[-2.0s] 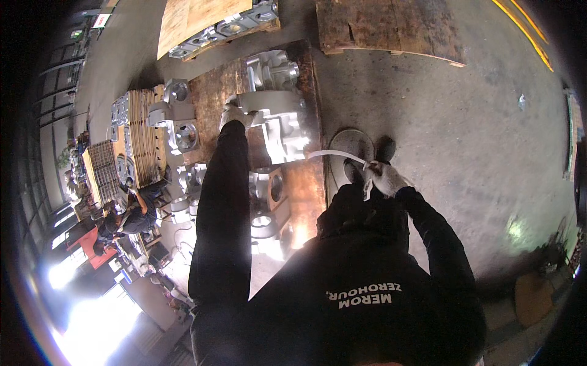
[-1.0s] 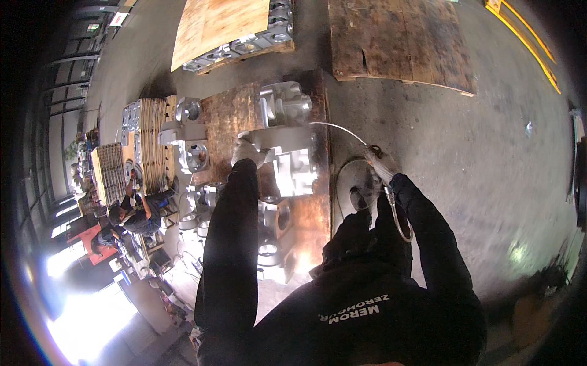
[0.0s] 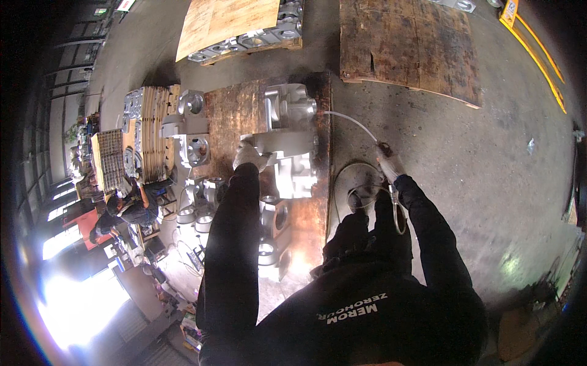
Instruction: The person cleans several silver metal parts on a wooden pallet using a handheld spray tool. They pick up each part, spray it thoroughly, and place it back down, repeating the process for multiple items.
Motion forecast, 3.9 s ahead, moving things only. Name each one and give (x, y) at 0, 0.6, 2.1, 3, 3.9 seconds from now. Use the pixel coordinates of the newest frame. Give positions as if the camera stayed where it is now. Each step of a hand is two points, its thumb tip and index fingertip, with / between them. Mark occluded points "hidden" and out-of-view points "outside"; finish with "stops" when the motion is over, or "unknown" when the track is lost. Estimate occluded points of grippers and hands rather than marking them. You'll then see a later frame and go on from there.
silver metal casting: (289, 141) (291, 141) (278, 134) (296, 138) (295, 122)
air spray gun with long nozzle: (383, 149) (387, 140) (419, 102) (409, 129) (370, 144)
left hand: (272, 155)/(238, 142) (272, 156)/(241, 144) (280, 140)/(249, 155) (275, 160)/(269, 163) (254, 123)/(245, 104)
right hand: (374, 152)/(374, 158) (380, 140)/(381, 140) (404, 112)/(405, 124) (390, 149)/(390, 146) (368, 137)/(370, 143)

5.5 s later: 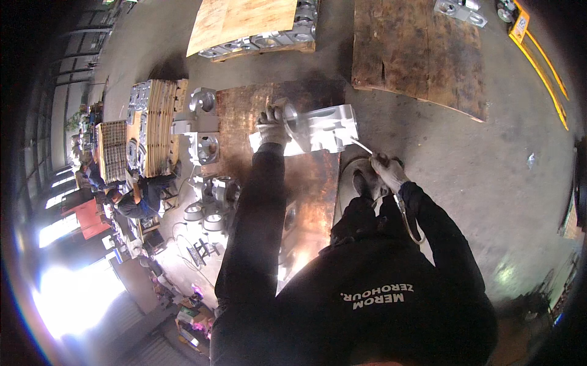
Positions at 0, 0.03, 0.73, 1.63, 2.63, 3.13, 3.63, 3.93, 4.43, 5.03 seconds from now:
air spray gun with long nozzle: (377, 158) (377, 162) (358, 158) (367, 144) (366, 131) (357, 124) (370, 133) (368, 141) (367, 139) (364, 135)
right hand: (371, 162)/(370, 164) (371, 164)/(371, 167) (357, 160)/(364, 175) (365, 146)/(363, 156) (362, 132)/(365, 147) (350, 123)/(355, 136) (363, 136)/(365, 149) (362, 141)/(367, 153) (363, 140)/(366, 154) (357, 133)/(364, 149)

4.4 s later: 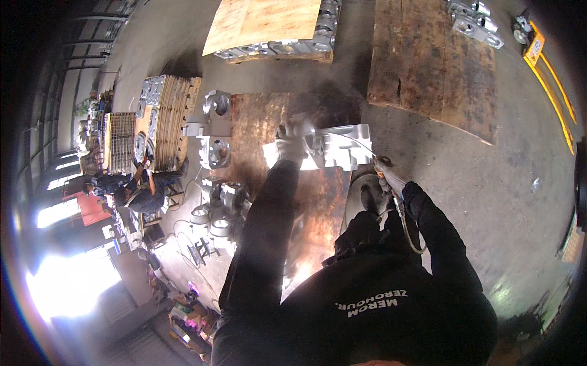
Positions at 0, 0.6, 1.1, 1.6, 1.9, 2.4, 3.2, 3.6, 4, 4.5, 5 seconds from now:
air spray gun with long nozzle: (380, 161) (377, 157) (373, 156) (361, 155) (414, 160) (406, 179) (434, 171) (423, 166) (431, 172) (419, 170) (426, 167)
left hand: (304, 154)/(293, 123) (302, 152)/(292, 123) (303, 152)/(297, 118) (308, 144)/(301, 115) (307, 138)/(300, 114) (305, 141)/(299, 119) (307, 154)/(286, 122) (303, 153)/(283, 123) (303, 154)/(281, 124) (295, 157)/(280, 123) (292, 158)/(276, 125)
right hand: (376, 161)/(378, 176) (371, 155)/(376, 171) (367, 156)/(373, 171) (362, 164)/(361, 147) (406, 171)/(421, 158) (402, 190)/(409, 178) (435, 169)/(435, 175) (421, 168)/(426, 181) (427, 171)/(430, 185) (413, 167)/(416, 182) (420, 168)/(419, 173)

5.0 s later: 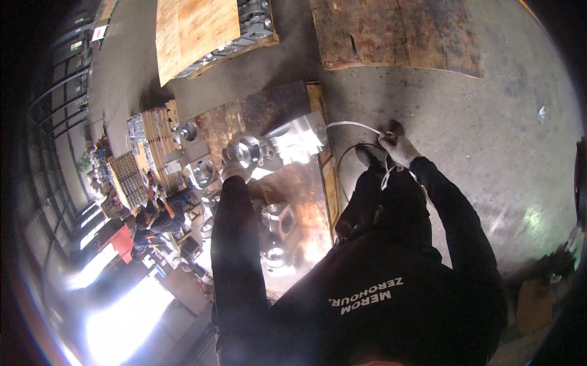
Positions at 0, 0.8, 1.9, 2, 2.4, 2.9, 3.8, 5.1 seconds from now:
silver metal casting: (276, 146) (276, 147) (295, 137) (287, 138) (282, 136) (277, 133) (260, 142) (259, 143)
air spray gun with long nozzle: (387, 137) (387, 133) (332, 152) (319, 158) (388, 155) (272, 115) (214, 101) (265, 173)
left hand: (255, 165)/(229, 142) (258, 160)/(231, 142) (245, 133)/(246, 136) (243, 134)/(242, 136) (252, 133)/(253, 129) (233, 130)/(237, 132) (292, 167)/(285, 160) (269, 246)/(269, 246)
right hand: (379, 141)/(382, 144) (382, 137)/(385, 144) (328, 162)/(330, 155) (319, 167)/(321, 160) (374, 170)/(377, 168) (271, 123)/(278, 105) (217, 107)/(215, 92) (267, 175)/(262, 168)

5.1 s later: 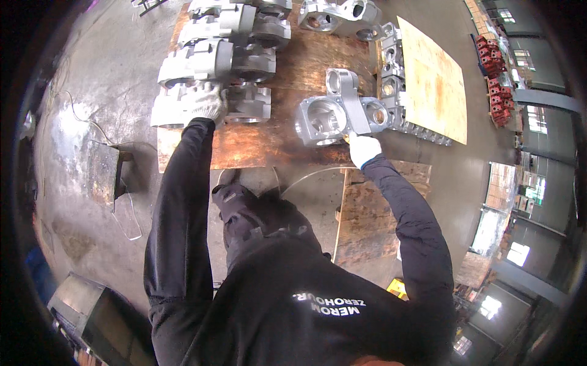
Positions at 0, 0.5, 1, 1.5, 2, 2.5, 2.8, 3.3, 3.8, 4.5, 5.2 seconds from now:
air spray gun with long nozzle: (349, 139) (351, 135) (374, 149) (340, 222) (302, 210) (295, 191) (300, 200) (291, 195) (296, 204) (295, 193) (308, 194)
left hand: (223, 91)/(217, 87) (241, 105)/(234, 92) (237, 116)/(236, 109) (235, 124)/(226, 117) (232, 118)/(225, 111) (225, 114)/(221, 106) (221, 118)/(226, 104) (224, 118)/(231, 103) (224, 118)/(226, 105) (226, 114)/(224, 108) (221, 115)/(223, 105)
right hand: (350, 142)/(354, 137) (349, 136)/(359, 131) (364, 148)/(372, 155) (338, 220)/(337, 220) (304, 205)/(298, 203) (292, 188)/(289, 188) (297, 196)/(290, 195) (293, 190)/(279, 195) (295, 198)/(284, 204) (293, 189)/(283, 194) (309, 188)/(297, 191)

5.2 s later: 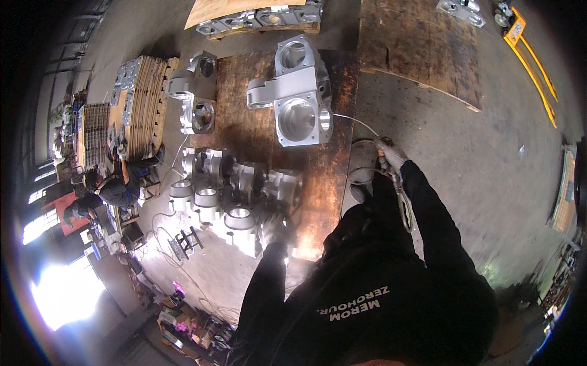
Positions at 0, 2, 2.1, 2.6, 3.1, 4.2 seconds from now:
air spray gun with long nozzle: (383, 144) (378, 121) (393, 117) (385, 101) (389, 94) (379, 84)
left hand: (288, 220)/(281, 215) (290, 226)/(283, 223) (291, 230)/(283, 225) (293, 224)/(285, 220) (299, 225)/(279, 223) (296, 234)/(280, 231)
right hand: (376, 141)/(378, 153) (378, 117)/(383, 130) (385, 111)/(388, 125) (377, 98)/(382, 111) (384, 92)/(387, 106) (371, 82)/(375, 94)

